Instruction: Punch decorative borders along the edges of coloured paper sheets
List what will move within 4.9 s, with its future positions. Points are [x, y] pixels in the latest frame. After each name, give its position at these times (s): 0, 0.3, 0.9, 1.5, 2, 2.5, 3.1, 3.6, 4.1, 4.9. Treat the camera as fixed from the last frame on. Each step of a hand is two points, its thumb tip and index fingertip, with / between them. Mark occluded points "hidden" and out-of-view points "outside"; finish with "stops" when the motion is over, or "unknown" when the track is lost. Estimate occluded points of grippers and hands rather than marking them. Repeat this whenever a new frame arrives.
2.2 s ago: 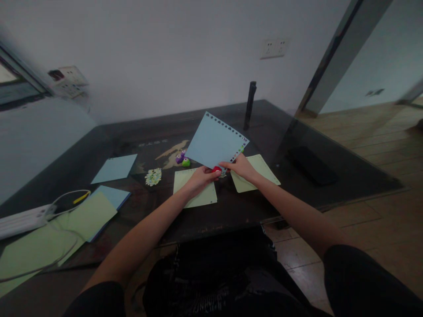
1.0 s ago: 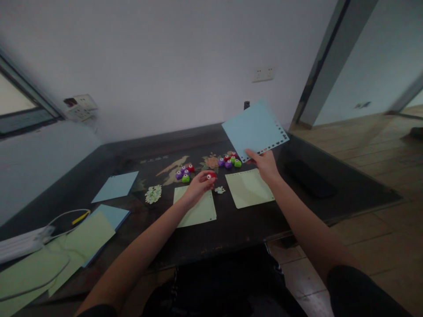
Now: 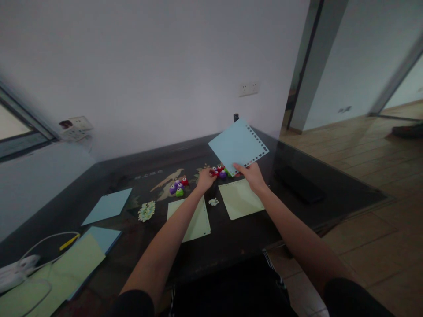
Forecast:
blue paper sheet with punched border: [238, 146] [223, 155] [209, 168] [213, 169] [213, 168] [209, 172] [207, 174] [207, 173] [209, 174] [205, 185]
left hand: [216, 177]/[215, 173] [210, 187]/[210, 184] [209, 195]/[209, 197] [208, 195]/[206, 196] [205, 194]/[203, 193] [206, 198]/[208, 193] [208, 200]/[208, 199] [208, 200]/[209, 198] [207, 199]/[207, 199] [206, 197]/[207, 199]
right hand: [233, 164]/[235, 165] [222, 175]/[224, 173] [212, 187]/[214, 186] [208, 194]/[211, 190] [209, 193]/[211, 189] [211, 195]/[212, 193] [209, 198]/[211, 198] [209, 197]/[211, 198] [209, 203]/[210, 201] [209, 199]/[211, 197]

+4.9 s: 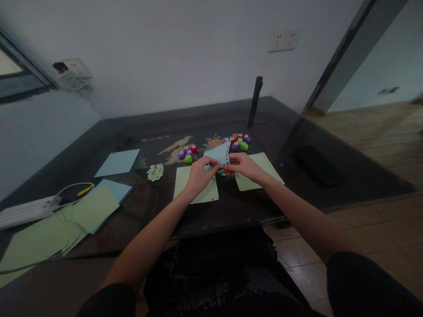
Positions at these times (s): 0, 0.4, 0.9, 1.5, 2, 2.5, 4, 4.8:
blue paper sheet with punched border: [219, 153] [218, 152] [217, 151] [226, 138] [223, 140] [209, 145] [209, 150] [245, 148]
left hand: [219, 165]/[219, 167] [217, 164]/[217, 165] [217, 162]/[216, 163] [220, 170]/[222, 171] [221, 172]/[223, 170] [182, 138]/[199, 145] [200, 151]/[201, 150] [226, 153]/[219, 141]
right hand: [221, 168]/[223, 167] [220, 165]/[222, 165] [220, 166]/[220, 164] [232, 151]/[232, 145] [231, 153]/[230, 149] [226, 163]/[224, 158] [228, 154]/[232, 158] [262, 143]/[263, 141]

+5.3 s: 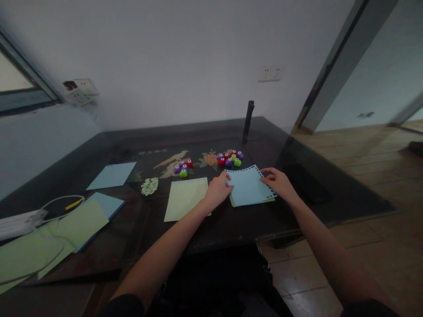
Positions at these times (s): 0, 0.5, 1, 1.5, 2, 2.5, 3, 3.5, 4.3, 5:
green paper sheet with punched border: [188, 198] [188, 198] [188, 198] [188, 198] [188, 198] [188, 198] [187, 199] [187, 199] [188, 174] [183, 169]
left hand: [231, 187]/[231, 181] [230, 189]/[230, 183] [228, 185]/[227, 178] [230, 187]/[227, 182] [215, 178]/[216, 176] [184, 190]/[182, 183] [184, 192]/[182, 182] [184, 192]/[182, 182] [182, 183]/[180, 188] [181, 180]/[180, 186]
right hand: [261, 179]/[261, 173] [259, 181]/[258, 177] [260, 182]/[259, 178] [261, 180]/[260, 176] [261, 176]/[258, 171] [207, 179]/[206, 177] [203, 185]/[202, 180] [203, 186]/[199, 177] [207, 166]/[211, 165] [206, 167]/[209, 170]

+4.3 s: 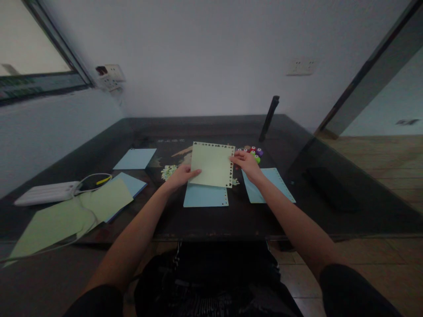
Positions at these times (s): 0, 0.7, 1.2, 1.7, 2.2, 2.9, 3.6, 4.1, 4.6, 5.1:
green paper sheet with punched border: [211, 165] [207, 158] [180, 142] [180, 141] [182, 141] [215, 139] [216, 145] stops
small red craft punch: [207, 155] [207, 155] [207, 155] [211, 153] [210, 153] [239, 159] [241, 167] [240, 165] stops
left hand: [201, 172]/[199, 177] [200, 170]/[198, 175] [186, 157]/[186, 159] [185, 157]/[186, 160] [186, 157]/[187, 162] [216, 157]/[217, 161] [215, 162]/[215, 167] stops
right hand: [228, 159]/[231, 158] [227, 159]/[228, 163] [216, 157]/[216, 160] [208, 158]/[207, 154] [207, 158]/[207, 156] [240, 163]/[237, 159] [241, 165]/[239, 159] [241, 165]/[241, 162] [244, 163]/[243, 160] [244, 163]/[244, 161]

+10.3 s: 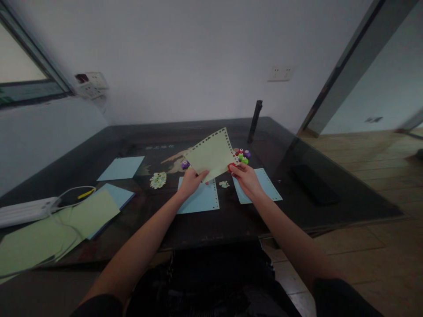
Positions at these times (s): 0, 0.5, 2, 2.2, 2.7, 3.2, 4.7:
green paper sheet with punched border: [212, 154] [212, 154] [211, 155] [212, 154] [211, 155] [208, 158] [203, 149]
left hand: [208, 172]/[209, 175] [208, 172]/[209, 175] [208, 172]/[209, 177] [208, 172]/[208, 177] [209, 173]/[210, 174] [208, 175]/[206, 166] [202, 167]/[203, 168]

